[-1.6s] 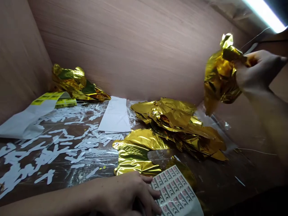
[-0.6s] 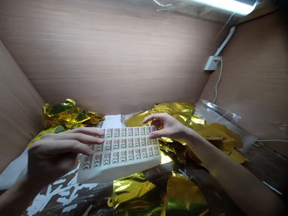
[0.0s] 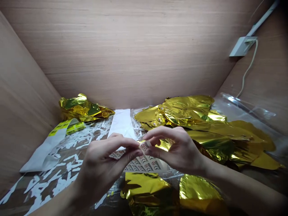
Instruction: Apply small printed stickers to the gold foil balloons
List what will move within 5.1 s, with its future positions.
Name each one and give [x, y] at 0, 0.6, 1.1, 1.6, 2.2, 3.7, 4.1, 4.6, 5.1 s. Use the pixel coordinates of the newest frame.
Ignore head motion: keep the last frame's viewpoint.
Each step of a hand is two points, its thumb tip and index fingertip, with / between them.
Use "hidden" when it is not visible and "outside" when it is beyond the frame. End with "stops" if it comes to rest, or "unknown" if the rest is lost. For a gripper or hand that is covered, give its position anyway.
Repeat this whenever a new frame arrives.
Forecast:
sheet of printed CE stickers: [143, 162] [140, 157] [140, 159] [140, 163] [140, 169] outside outside outside outside
small printed sticker: hidden hidden hidden hidden [139, 145] [139, 153] [137, 151] [141, 151] [131, 164]
left hand: [138, 153]/[140, 148] [137, 149]/[144, 145] [137, 149]/[141, 150] [138, 153]/[144, 146] [136, 152]/[140, 154] [138, 164]/[139, 164] [143, 163]/[142, 176] outside/[147, 202] outside
right hand: [146, 152]/[144, 141] [145, 150]/[141, 138] [145, 150]/[139, 146] [147, 153]/[140, 152] [148, 154]/[140, 147] [140, 155]/[141, 154] [138, 157]/[140, 143] [140, 155]/[145, 148] [132, 163]/[136, 158]

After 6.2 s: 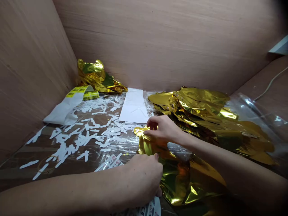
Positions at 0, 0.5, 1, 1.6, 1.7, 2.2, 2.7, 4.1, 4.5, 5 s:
sheet of printed CE stickers: [115, 167] [136, 198] [135, 190] [130, 190] [129, 189] [117, 157] [116, 157] [150, 141] [148, 141] [149, 143]
gold foil balloon: [169, 163] [178, 174] [175, 162] [180, 145] [189, 123] [249, 51] [199, 96] stops
left hand: [158, 191]/[154, 180] [157, 165]/[156, 164] [163, 156]/[158, 156] [159, 170]/[152, 171] [158, 170]/[150, 172] [159, 167]/[150, 172] [157, 161]/[152, 167] [158, 124]/[162, 123] stops
right hand: [147, 134]/[150, 132] [200, 208]/[203, 213] [180, 181]/[184, 184] [191, 151]/[203, 154] [213, 115]/[217, 120] [270, 54]/[246, 62] [203, 150]/[188, 127] [165, 124]/[162, 124] [163, 124]/[161, 124] [165, 123]/[163, 127]

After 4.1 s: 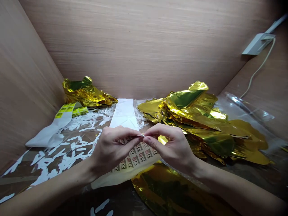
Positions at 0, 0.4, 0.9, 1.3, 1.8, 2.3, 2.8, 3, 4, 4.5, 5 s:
sheet of printed CE stickers: [130, 160] [129, 159] [130, 162] [123, 167] [122, 171] [119, 203] [110, 193] [109, 194] [111, 195] [111, 197] outside
gold foil balloon: [162, 183] [162, 183] [162, 183] [162, 183] [162, 183] [162, 183] [162, 183] [162, 183] [162, 183] [162, 183] [143, 176]
small printed sticker: hidden hidden hidden [142, 136] [140, 135] [149, 131] [131, 154] [130, 154] [132, 157] [133, 151] hidden
left hand: [140, 139]/[144, 138] [139, 140]/[143, 138] [139, 139]/[143, 139] [143, 141]/[145, 140] [143, 140]/[143, 145] [145, 182]/[144, 181] outside outside outside outside/[152, 215] [155, 210]/[158, 202]
right hand: [145, 139]/[143, 139] [144, 138]/[143, 139] [147, 137]/[145, 142] [147, 138]/[144, 141] [147, 140]/[143, 139] [147, 136]/[148, 133] [130, 154]/[133, 153] [129, 154]/[133, 154] [136, 155]/[134, 157] [134, 151]/[138, 147] [173, 211]/[164, 200]

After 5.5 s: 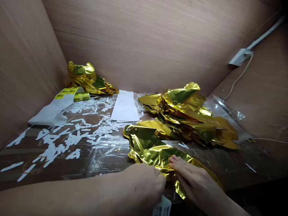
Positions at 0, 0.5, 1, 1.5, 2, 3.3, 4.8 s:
sheet of printed CE stickers: [161, 208] [160, 202] [140, 169] [137, 163] [137, 150] [139, 152] [139, 151]
gold foil balloon: [164, 156] [197, 106] [190, 103] [186, 102] stops
left hand: [152, 195]/[152, 194] [152, 196]/[153, 191] [155, 142]/[149, 147] [152, 134]/[144, 141] [151, 127]/[145, 130] [152, 135]/[148, 130] [155, 132]/[151, 136]
right hand: [179, 172]/[164, 162] [210, 98]/[203, 98] unknown

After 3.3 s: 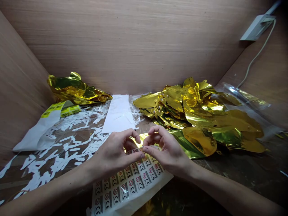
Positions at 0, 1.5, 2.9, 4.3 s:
sheet of printed CE stickers: [128, 183] [128, 183] outside outside
gold foil balloon: [184, 143] [184, 143] [138, 165] [145, 162]
small printed sticker: hidden [143, 146] [138, 148] [125, 167]
left hand: [145, 154]/[141, 147] [148, 151]/[145, 155] outside/[154, 212] outside/[162, 203]
right hand: [144, 149]/[149, 137] [147, 148]/[141, 147] [136, 151]/[139, 142] [128, 167]/[127, 167]

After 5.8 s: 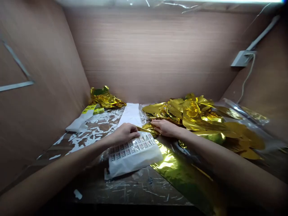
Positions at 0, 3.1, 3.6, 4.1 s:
sheet of printed CE stickers: [133, 153] hidden [119, 163] [119, 163]
gold foil balloon: [164, 147] hidden [169, 156] [169, 156]

